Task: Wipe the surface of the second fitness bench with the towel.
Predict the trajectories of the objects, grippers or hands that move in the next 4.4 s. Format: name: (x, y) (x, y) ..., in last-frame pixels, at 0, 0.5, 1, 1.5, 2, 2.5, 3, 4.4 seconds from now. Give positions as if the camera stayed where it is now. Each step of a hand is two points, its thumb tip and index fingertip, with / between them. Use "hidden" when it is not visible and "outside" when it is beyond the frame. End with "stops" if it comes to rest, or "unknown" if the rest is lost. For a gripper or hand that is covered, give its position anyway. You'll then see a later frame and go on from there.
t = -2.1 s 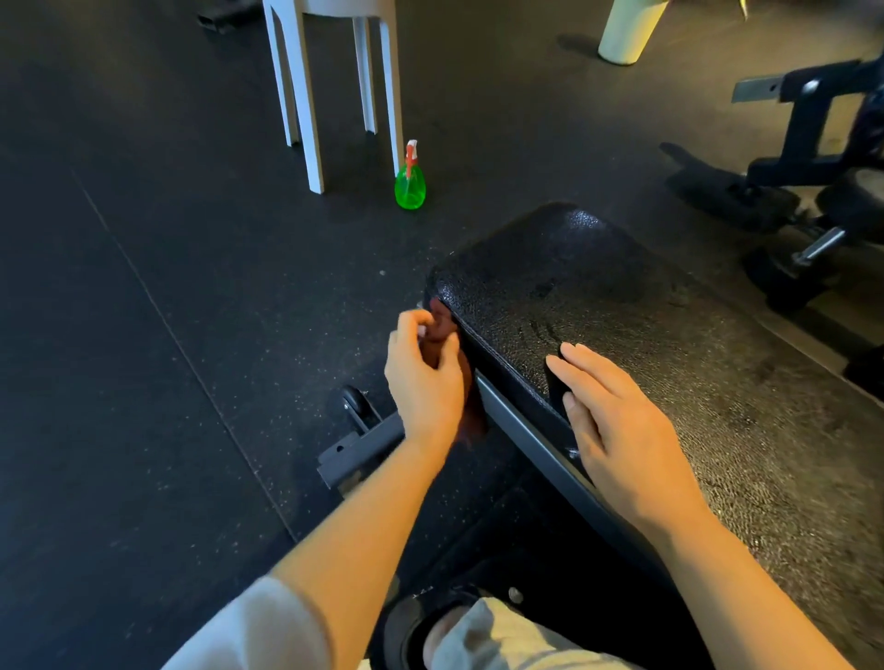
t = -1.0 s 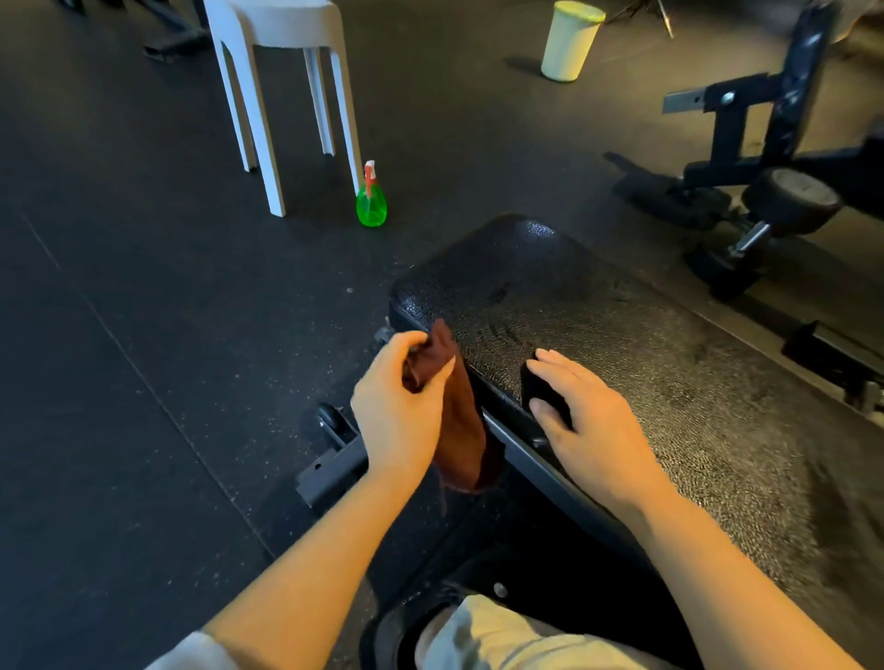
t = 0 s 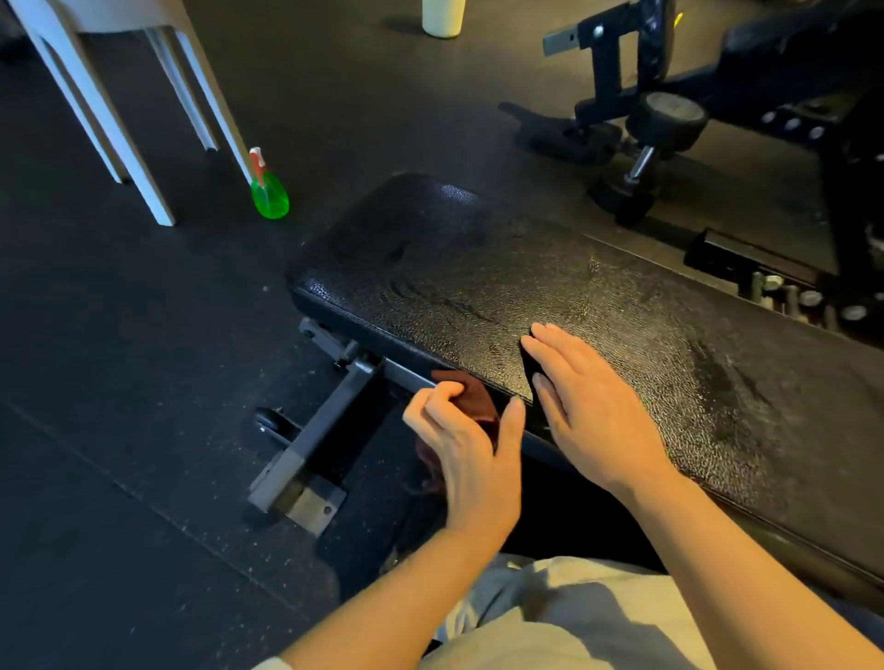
reddish-brown towel: (467, 398) (468, 402) (456, 412) (460, 418) (450, 424) (460, 377) (422, 390) (465, 399)
left hand: (500, 396)/(463, 389) (471, 408)/(462, 399) (472, 407)/(464, 395) (464, 421)/(461, 408) (446, 420)/(442, 409) (459, 389)/(465, 358) (430, 400)/(413, 379) (455, 404)/(452, 388)
right hand: (533, 376)/(523, 339) (535, 375)/(526, 338) (538, 375)/(526, 338) (539, 373)/(527, 338) (538, 375)/(526, 338) (538, 374)/(527, 338) (538, 372)/(528, 337) (617, 413)/(616, 388)

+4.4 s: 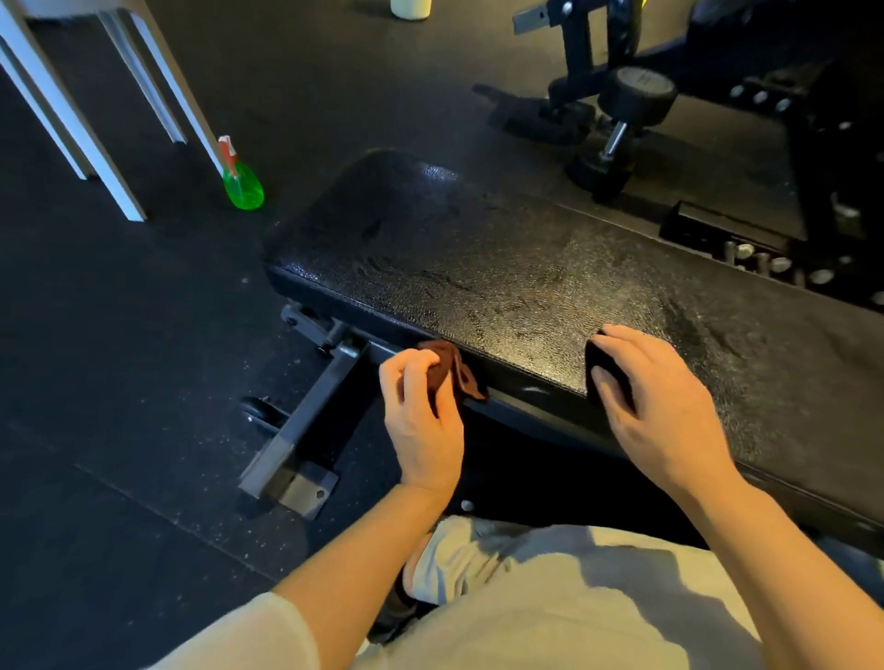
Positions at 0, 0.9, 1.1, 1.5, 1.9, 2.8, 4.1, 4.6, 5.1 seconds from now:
reddish-brown towel: (447, 367) (558, 407) (559, 417) (529, 406) (507, 409) (535, 414) (485, 395) (546, 405) (628, 446)
left hand: (438, 373)/(435, 357) (534, 391)/(554, 381) (530, 400)/(556, 390) (527, 406)/(559, 396) (504, 398)/(531, 388) (539, 414)/(544, 400) (473, 391)/(477, 385) (541, 399)/(544, 384) (622, 465)/(650, 460)
right hand: (595, 371)/(594, 348) (645, 399)/(649, 365) (643, 399)/(648, 367) (645, 400)/(649, 366) (647, 398)/(649, 363) (648, 398)/(652, 365) (649, 395)/(652, 360) (676, 427)/(673, 393) (739, 451)/(732, 421)

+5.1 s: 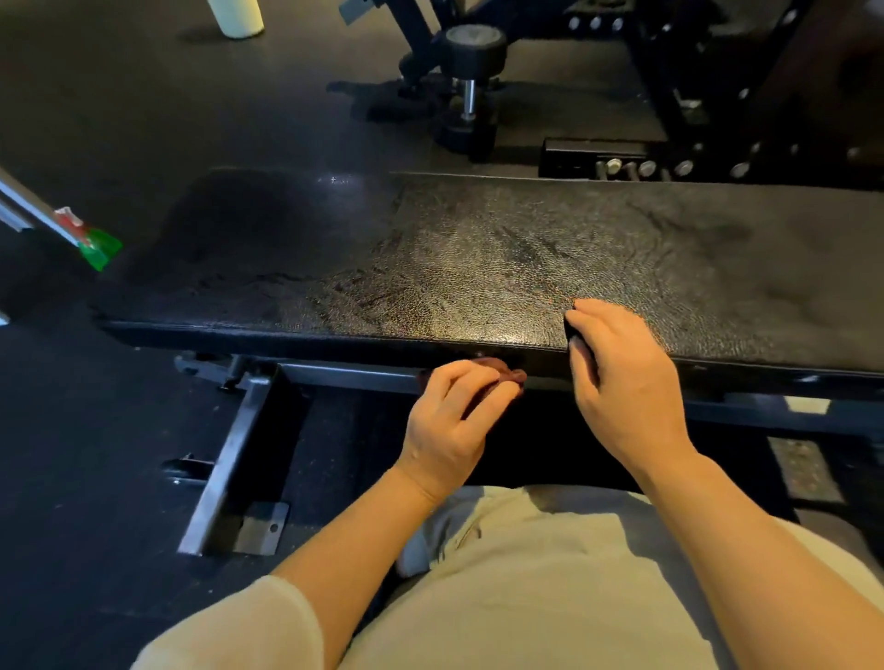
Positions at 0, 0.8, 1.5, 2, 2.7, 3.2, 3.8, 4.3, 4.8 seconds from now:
reddish-brown towel: (492, 372) (491, 370) (469, 387) (429, 384) (442, 361) (433, 362) (469, 366) (607, 380) (617, 381)
left hand: (495, 392)/(509, 378) (497, 380)/(509, 371) (457, 391)/(464, 382) (435, 438)/(427, 403) (384, 382)/(392, 328) (391, 388)/(396, 331) (423, 389)/(430, 334) (501, 386)/(523, 328) (505, 383)/(532, 330)
right hand: (579, 341)/(572, 317) (582, 344)/(573, 315) (573, 372)/(565, 349) (425, 394)/(441, 371) (442, 380)/(442, 367) (438, 371)/(445, 353) (469, 368)/(479, 361) (622, 376)/(646, 369) (611, 367)/(628, 363)

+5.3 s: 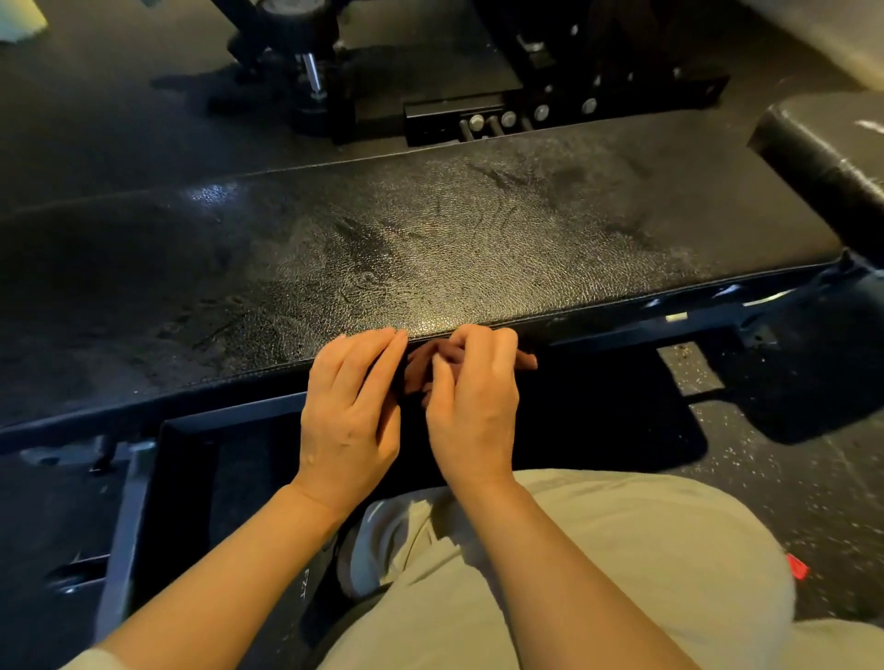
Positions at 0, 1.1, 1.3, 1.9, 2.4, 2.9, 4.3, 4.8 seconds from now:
reddish-brown towel: (439, 358) (508, 360) (514, 353) (589, 344) (542, 347) (602, 343) (661, 315) (690, 312)
left hand: (375, 383)/(389, 327) (440, 371)/(461, 330) (470, 339)/(491, 318) (518, 315)/(551, 294) (532, 314)/(567, 290) (556, 300)/(592, 285) (619, 289)/(642, 278) (619, 290)/(642, 278)
right hand: (438, 353)/(445, 343) (487, 362)/(510, 339) (495, 349)/(505, 327) (578, 344)/(608, 320) (529, 352)/(553, 315) (591, 347)/(617, 322) (666, 311)/(678, 291) (679, 305)/(706, 299)

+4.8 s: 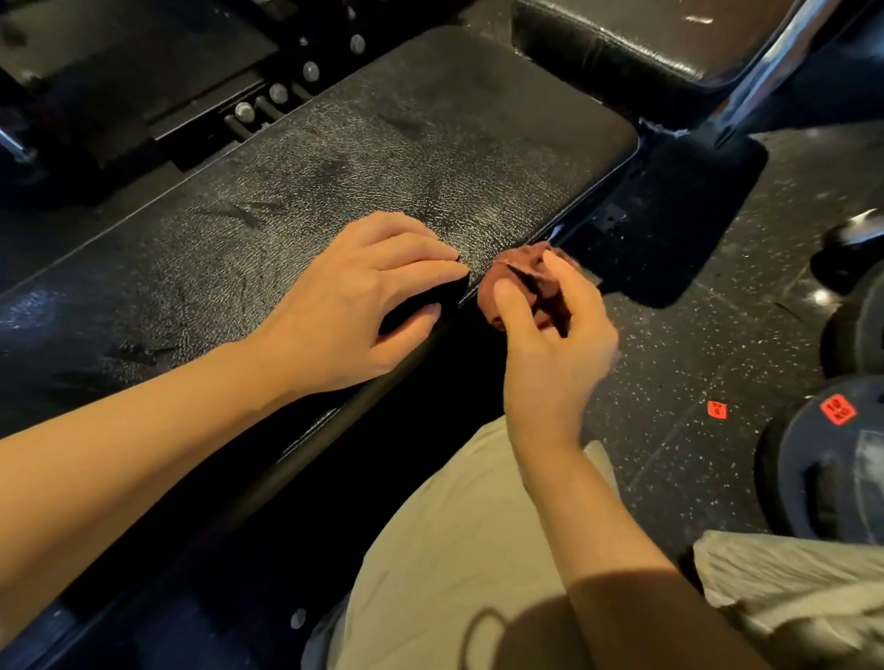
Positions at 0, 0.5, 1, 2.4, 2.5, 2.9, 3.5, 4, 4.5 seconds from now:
reddish-brown towel: (525, 283) (495, 324) (550, 264) (595, 234) (605, 226) (612, 210) (556, 246) (603, 201) (578, 253)
left hand: (440, 299)/(460, 267) (445, 305)/(459, 287) (492, 241)/(513, 228) (519, 213)/(542, 195) (523, 214)/(544, 197) (525, 208)/(551, 191) (527, 207)/(545, 192) (524, 204)/(536, 189) (531, 202)/(547, 191)
right hand: (510, 286)/(536, 257) (477, 329)/(500, 286) (563, 238)/(586, 202) (585, 231)/(597, 206) (591, 226)/(606, 201) (586, 224)/(621, 182) (543, 252)/(557, 219) (593, 220)/(598, 181) (560, 263)/(581, 227)

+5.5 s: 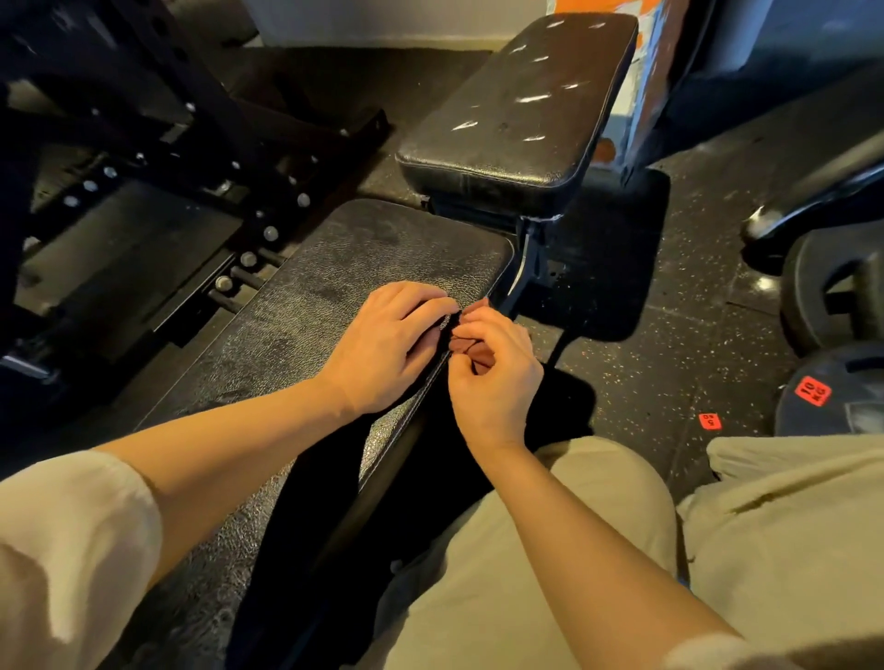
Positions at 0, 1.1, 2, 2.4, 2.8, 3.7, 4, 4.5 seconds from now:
reddish-brown towel: (474, 345) (520, 291) (486, 331) (412, 371) (384, 355) (575, 218) (606, 166) (589, 145)
left hand: (436, 327)/(451, 307) (432, 326)/(450, 308) (424, 323)/(439, 305) (332, 393)/(339, 375) (335, 385)/(343, 359) (470, 271)/(476, 230) (531, 213)/(544, 167) (574, 161)/(569, 149)
right hand: (467, 352)/(454, 332) (505, 310)/(528, 273) (466, 339)/(480, 320) (389, 386)/(404, 356) (348, 400)/(336, 354) (591, 195)/(575, 168) (633, 140)/(620, 130) (585, 163)/(593, 141)

